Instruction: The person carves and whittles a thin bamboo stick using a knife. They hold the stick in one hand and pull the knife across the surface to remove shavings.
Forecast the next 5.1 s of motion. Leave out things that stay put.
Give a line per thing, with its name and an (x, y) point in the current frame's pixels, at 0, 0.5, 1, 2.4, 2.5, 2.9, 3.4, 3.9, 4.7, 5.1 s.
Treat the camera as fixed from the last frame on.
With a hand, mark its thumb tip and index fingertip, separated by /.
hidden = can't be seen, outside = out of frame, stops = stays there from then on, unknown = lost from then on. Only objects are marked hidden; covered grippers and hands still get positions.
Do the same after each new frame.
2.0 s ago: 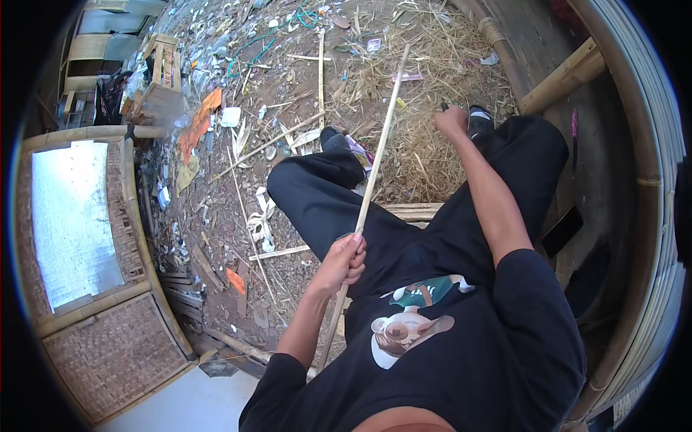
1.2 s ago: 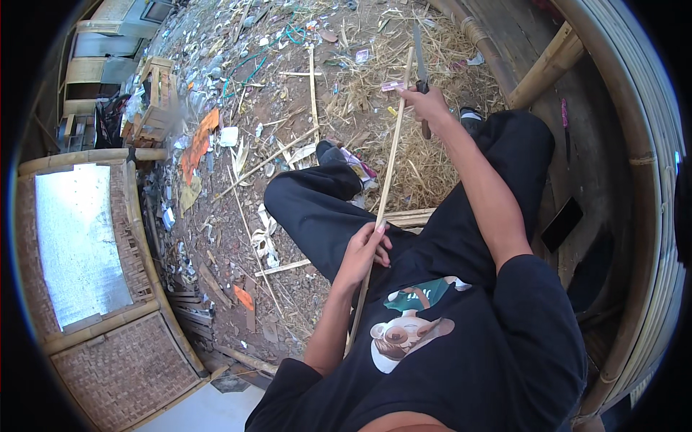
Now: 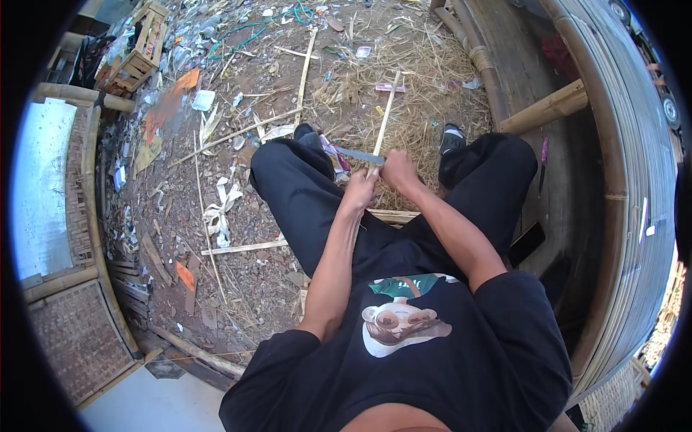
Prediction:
thin bamboo stick: (373, 164) (375, 167) (373, 164) (378, 159) (379, 158) (375, 162) (382, 166) (382, 176) (386, 177) (382, 171)
knife with black handle: (371, 159) (405, 126) (377, 148) (420, 113) (426, 121) (397, 141) (388, 166) (416, 139) (422, 133) (399, 139)
left hand: (378, 166)/(378, 175) (377, 177)/(375, 186) (373, 165)/(374, 177) (376, 164)/(377, 179) (377, 163)/(378, 180) (387, 171)/(380, 189) (384, 175)/(381, 186) (389, 179)/(386, 192) (388, 180)/(385, 190) (390, 175)/(384, 188)
right hand: (385, 163)/(389, 162) (408, 138)/(412, 135) (391, 150)/(392, 151) (413, 121)/(426, 137) (418, 129)/(428, 141) (409, 151)/(419, 154) (407, 170)/(411, 170) (421, 152)/(426, 152) (420, 146)/(424, 146) (410, 151)/(414, 153)

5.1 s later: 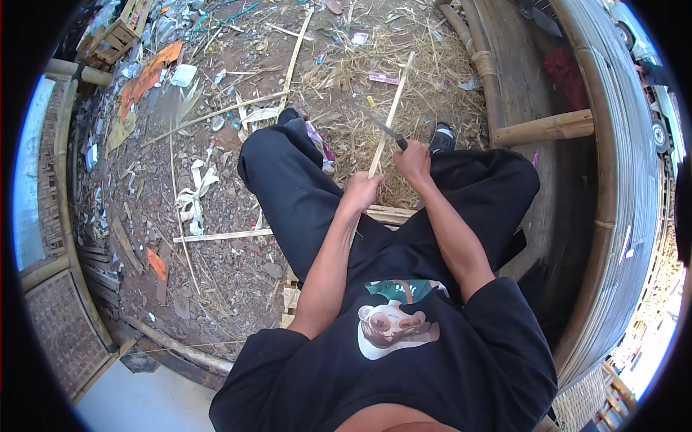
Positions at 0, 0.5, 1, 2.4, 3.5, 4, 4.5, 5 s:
thin bamboo stick: (374, 166) (382, 171) (380, 157) (376, 155) (370, 150) (351, 146) (260, 118) (364, 23)
knife with black handle: (393, 134) (428, 115) (425, 103) (460, 89) (453, 73) (449, 61) (361, 116) (414, 75)
left hand: (382, 171)/(375, 185) (385, 178)/(378, 187) (387, 176)/(377, 187) (381, 174)/(366, 188) (377, 172)/(360, 188) (348, 152)/(347, 179) (282, 125)/(255, 120) (291, 171)/(268, 144)
right hand: (402, 148)/(405, 149) (427, 124)/(432, 125) (438, 115)/(441, 113) (455, 101)/(460, 101) (476, 86)/(479, 88) (450, 70)/(451, 66) (372, 130)/(379, 126) (398, 97)/(395, 111)

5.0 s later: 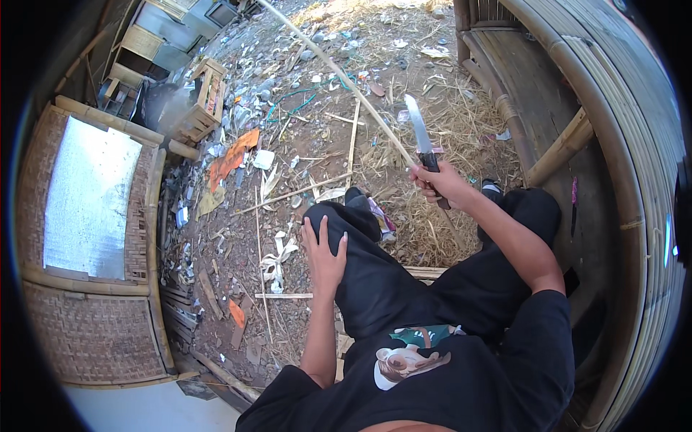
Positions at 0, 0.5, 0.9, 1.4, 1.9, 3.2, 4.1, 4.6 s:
thin bamboo stick: (373, 112) (403, 126) (401, 133) (408, 171) (395, 193) (408, 229) (405, 237) (409, 228)
knife with black handle: (423, 144) (434, 142) (429, 144) (427, 173) (404, 184) (412, 246) (424, 201) (413, 212)
left hand: (343, 235)/(324, 215) (281, 202)/(265, 196) (298, 199)/(288, 195) (408, 197)/(418, 200) (390, 213)/(399, 218) (405, 259)/(405, 267) (395, 272)/(400, 281) (409, 223)/(415, 228)
right hand: (414, 165)/(416, 177) (423, 158)/(423, 169) (417, 161)/(418, 172) (403, 187)/(404, 199) (415, 197)/(424, 199) (431, 251)/(436, 248) (440, 211)/(442, 210) (430, 221)/(435, 219)

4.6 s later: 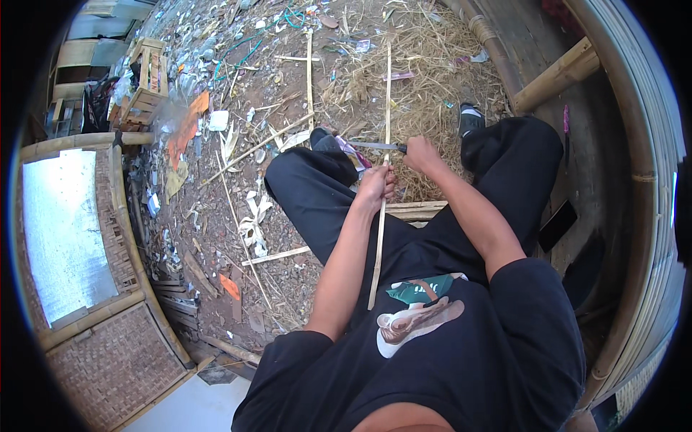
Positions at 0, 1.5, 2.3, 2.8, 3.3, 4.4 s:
knife with black handle: (388, 147) (404, 125) (404, 118) (395, 147) (402, 136) (376, 147)
left hand: (386, 160)/(393, 165) (397, 177)/(399, 185) (397, 174)/(399, 183) (395, 176)/(398, 184) (392, 175)/(395, 183) (380, 167)/(384, 174)
right hand: (409, 154)/(413, 151) (425, 121)/(427, 120) (426, 123)/(428, 122) (418, 142)/(419, 136) (407, 152)/(410, 154) (393, 151)/(405, 143)

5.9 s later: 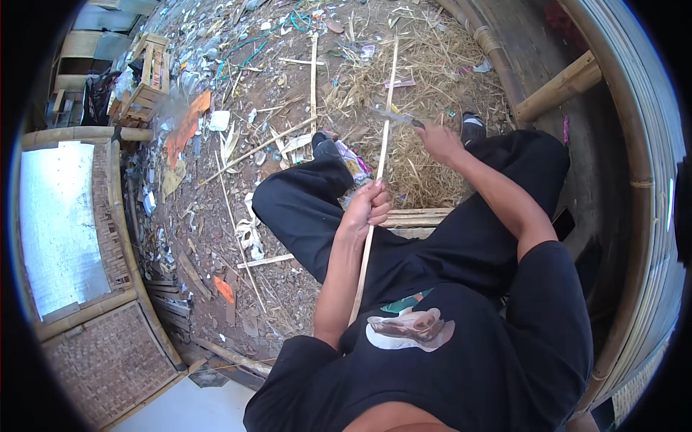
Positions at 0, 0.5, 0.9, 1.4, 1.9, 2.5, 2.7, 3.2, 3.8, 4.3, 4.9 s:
thin bamboo stick: (381, 171) (384, 174) (380, 161) (382, 158) (388, 161) (384, 161) (386, 160) (386, 167) (388, 173) (380, 147) (379, 130)
knife with black handle: (405, 119) (462, 91) (391, 121) (387, 160) (401, 130) (412, 121) (409, 116) (411, 117) (462, 81) (409, 68) (387, 132)
left hand: (381, 182)/(383, 191) (378, 189)/(381, 196) (381, 171)/(386, 178) (379, 172)/(385, 177) (385, 178)/(389, 184) (383, 180)/(386, 185) (382, 179)/(386, 184) (383, 177)/(386, 184) (380, 187)/(383, 194) (378, 161)/(385, 169) (380, 142)/(382, 152)
right hand: (419, 126)/(427, 124) (453, 104)/(460, 104) (409, 125)/(419, 131) (407, 164)/(417, 161) (419, 137)/(429, 141) (421, 127)/(426, 136) (421, 128)/(423, 145) (425, 120)/(438, 121) (451, 91)/(460, 96) (421, 85)/(429, 96) (405, 137)/(417, 135)

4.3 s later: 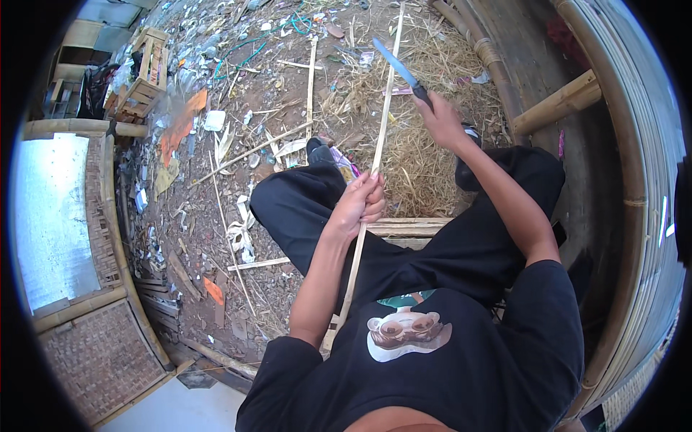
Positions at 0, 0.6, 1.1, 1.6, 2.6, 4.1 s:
thin bamboo stick: (377, 157) (377, 139) (377, 145) (370, 153) stops
knife with black handle: (409, 78) (384, 141) (392, 128) (398, 119) (381, 143) (443, 82)
left hand: (375, 171)/(381, 179) (377, 151)/(379, 162) (377, 164)/(376, 173) (370, 167)/(367, 169) (371, 172)/(365, 173) (367, 172)/(363, 174)
right hand: (420, 95)/(427, 106) (402, 147)/(414, 145) (410, 135)/(421, 137) (410, 128)/(423, 131) (400, 145)/(413, 146) (447, 89)/(453, 100)

